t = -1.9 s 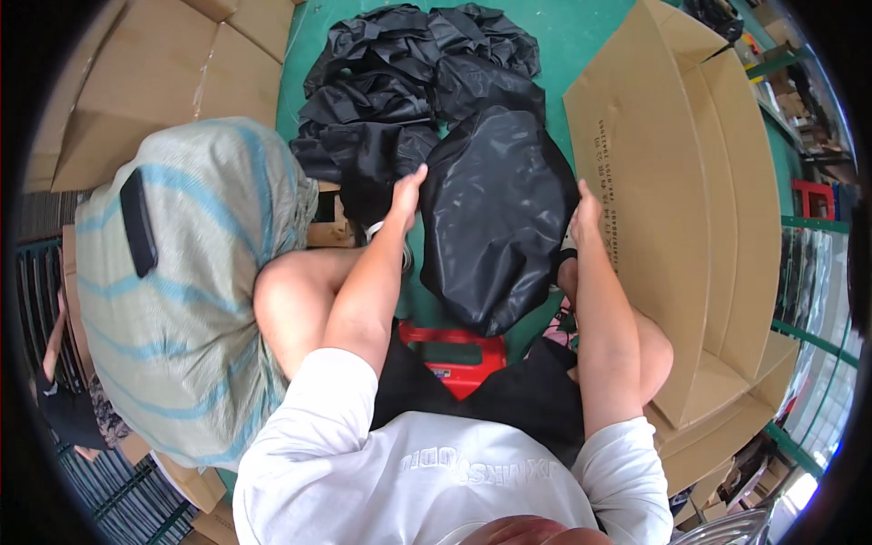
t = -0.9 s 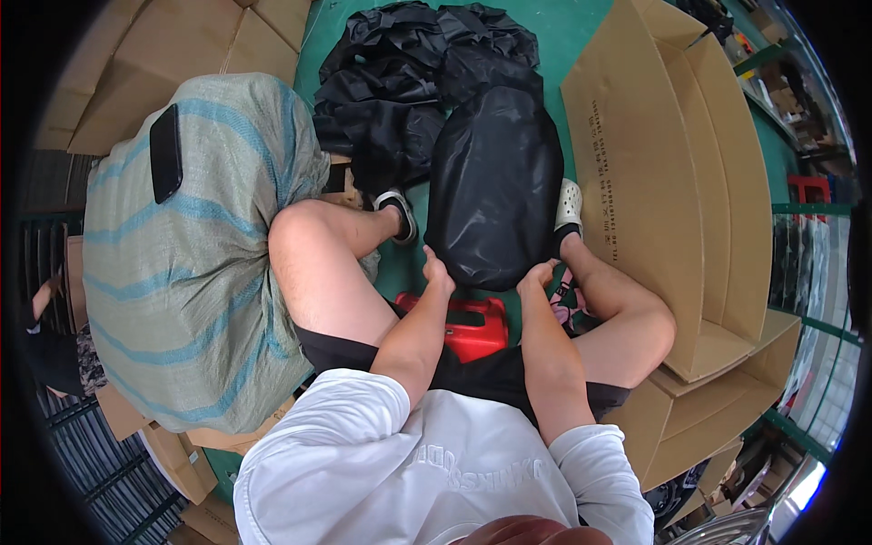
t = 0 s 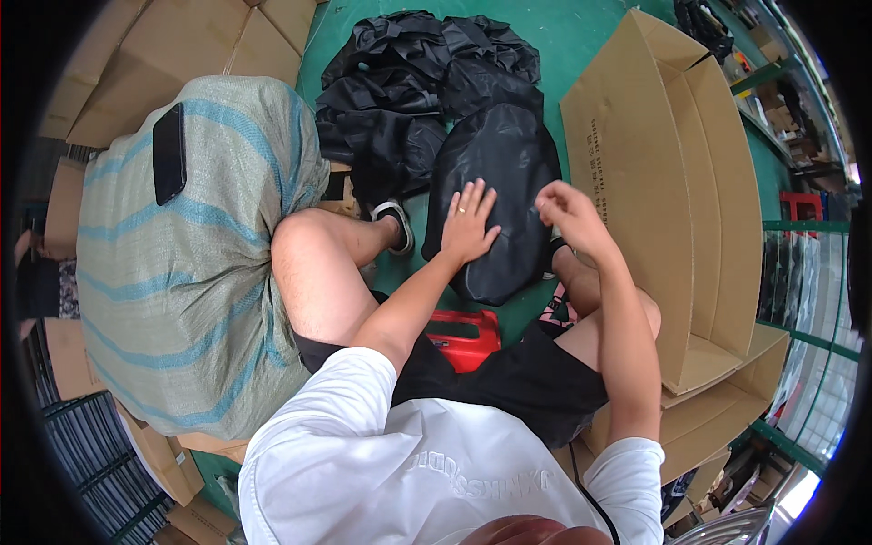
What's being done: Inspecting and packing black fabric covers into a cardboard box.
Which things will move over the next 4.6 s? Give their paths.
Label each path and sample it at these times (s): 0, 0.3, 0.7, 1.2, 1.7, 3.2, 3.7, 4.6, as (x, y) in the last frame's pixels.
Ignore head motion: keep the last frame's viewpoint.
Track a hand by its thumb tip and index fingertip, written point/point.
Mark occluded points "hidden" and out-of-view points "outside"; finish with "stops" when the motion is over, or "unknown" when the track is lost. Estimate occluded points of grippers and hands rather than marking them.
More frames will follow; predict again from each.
black fabric cover: (388, 153) (388, 153) (391, 150) (393, 148) (406, 117) (438, 169) (493, 144) (528, 154)
left hand: (498, 222)/(489, 187) (460, 191)/(448, 173) (401, 164)/(385, 177) (366, 109)/(370, 113) (407, 82)/(401, 92) (426, 142)/(412, 121) (478, 117)/(472, 131) (511, 176)/(513, 182)
right hand: (545, 200)/(545, 197) (515, 209)/(516, 189) (526, 202)/(527, 183) (500, 184)/(503, 170) (487, 174)/(490, 149) (488, 176)/(465, 146) (535, 142)/(512, 99) (593, 120)/(561, 104)

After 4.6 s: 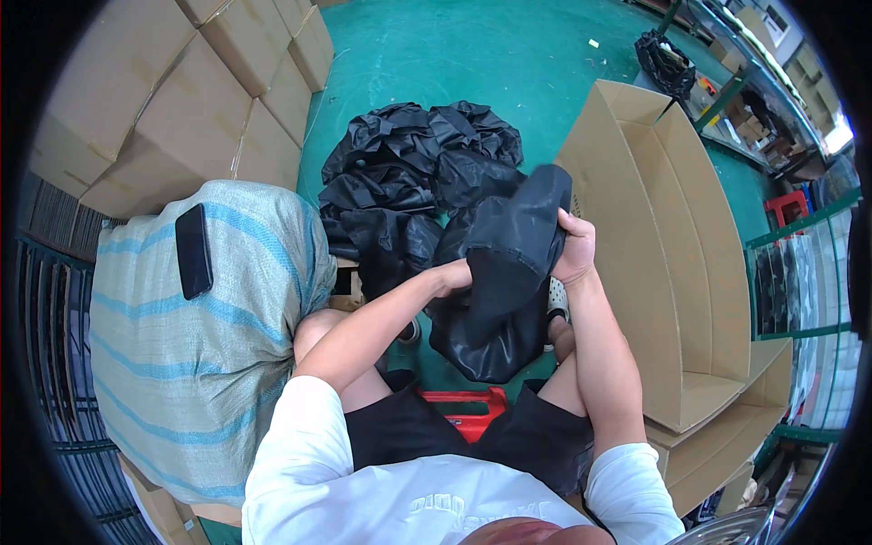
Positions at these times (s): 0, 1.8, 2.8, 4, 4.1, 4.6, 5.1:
black fabric cover: (511, 248) (536, 404) (488, 290) (482, 275) stops
left hand: (499, 266)/(502, 270) (419, 377)/(409, 354) (452, 216)/(455, 216) (421, 286)/(427, 285) (437, 293)/(436, 294) (421, 315)/(420, 318) (425, 336)/(434, 337)
right hand: (564, 208)/(534, 199) (644, 377)/(636, 330) (529, 215)/(530, 219) (492, 319)/(484, 319) (489, 331)/(486, 329) (524, 336)/(522, 340) (539, 341)/(528, 348)

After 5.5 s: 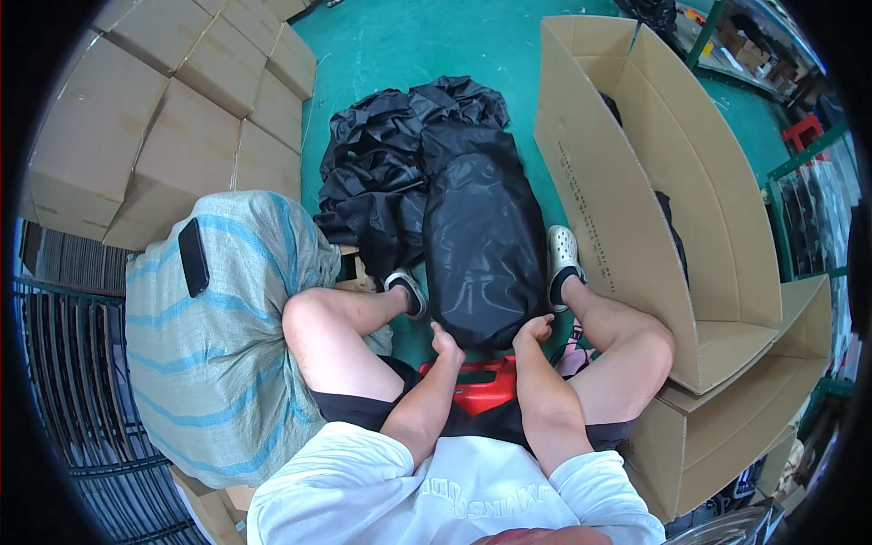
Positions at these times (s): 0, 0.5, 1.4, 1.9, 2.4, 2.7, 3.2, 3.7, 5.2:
stack of black fabric covers: hidden hidden hidden hidden hidden hidden (490, 245) (485, 250) (509, 244)
left hand: (431, 320)/(445, 322) (425, 315)/(436, 321) (485, 201)/(471, 168) unknown
right hand: (555, 315)/(540, 322) (563, 316)/(556, 323) (488, 200)/(497, 171) (489, 186)/(499, 159) (486, 232)/(490, 210) (474, 269)/(475, 238) (499, 266)/(502, 236) (501, 244)/(507, 225) (565, 180)/(560, 172)

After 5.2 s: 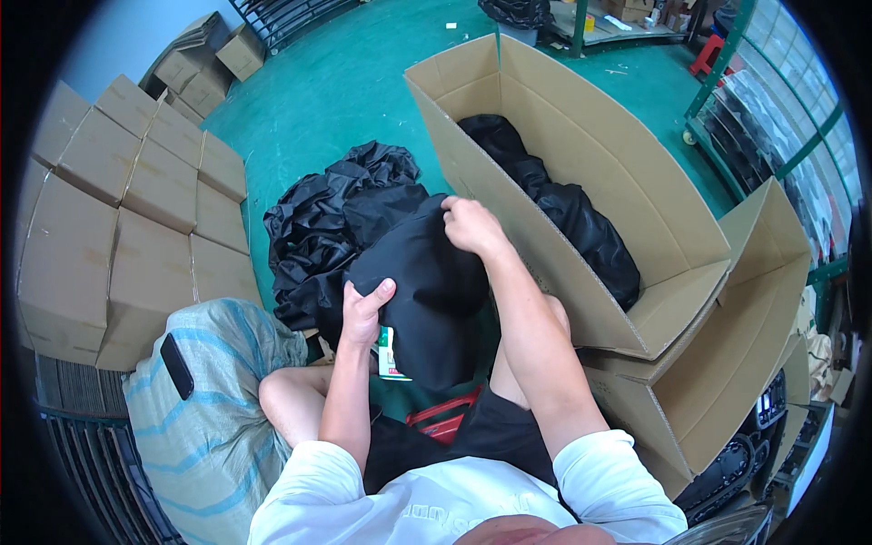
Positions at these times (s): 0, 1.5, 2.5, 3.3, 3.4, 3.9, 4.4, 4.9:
stack of black fabric covers: (420, 289) (331, 394) hidden (774, 121) hidden hidden (793, 231) (613, 133)
left hand: (391, 283)/(390, 263) (215, 455)/(216, 401) unknown
right hand: (452, 215)/(449, 209) (409, 366)/(405, 323) unknown

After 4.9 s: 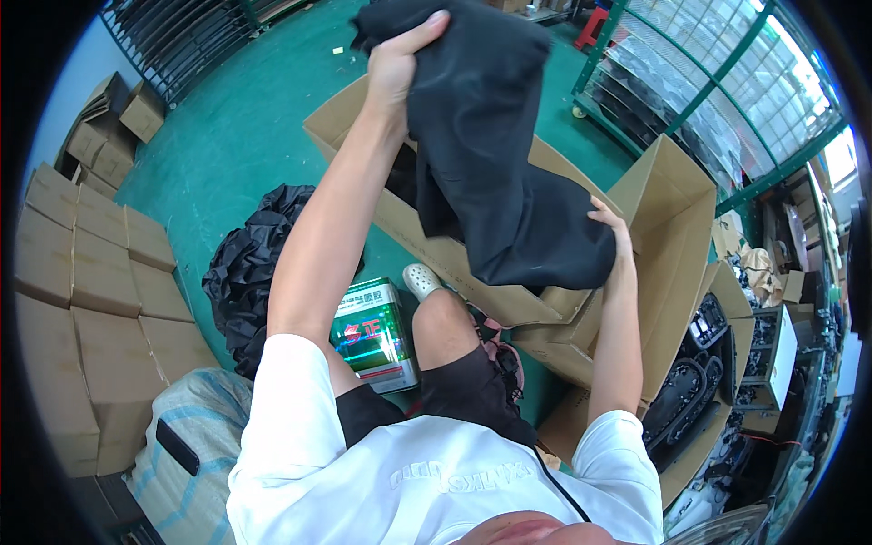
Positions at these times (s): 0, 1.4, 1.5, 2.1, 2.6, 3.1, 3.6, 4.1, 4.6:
stack of black fabric covers: (490, 157) (582, 157) (577, 166) (644, 140) (583, 157) (402, 366) (371, 491) (384, 474) (379, 518)
right hand: (592, 214)/(586, 194) (596, 261)/(572, 225) (611, 279)/(585, 246) (555, 201)/(528, 165) (509, 240)/(474, 221) (503, 317)/(430, 236) (493, 497)/(351, 388) (481, 502)/(433, 453) (462, 527)/(413, 522)

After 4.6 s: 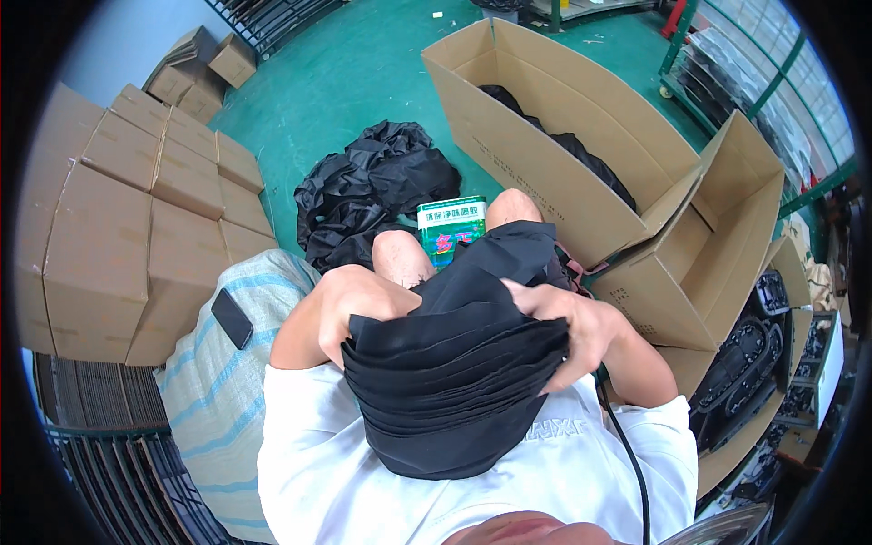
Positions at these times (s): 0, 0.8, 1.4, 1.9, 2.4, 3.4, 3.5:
stack of black fabric covers: (456, 361) (427, 309) (531, 226) (767, 120) (598, 185) (576, 192) (574, 192)
left hand: (348, 379)/(384, 375) (276, 239)/(407, 213) (446, 98)/outside unknown
right hand: (544, 395)/(500, 361) (531, 335)/(520, 299) (608, 202)/(582, 147) outside (563, 136)/(561, 140) (601, 199)/(613, 186) (600, 200)/(613, 189)

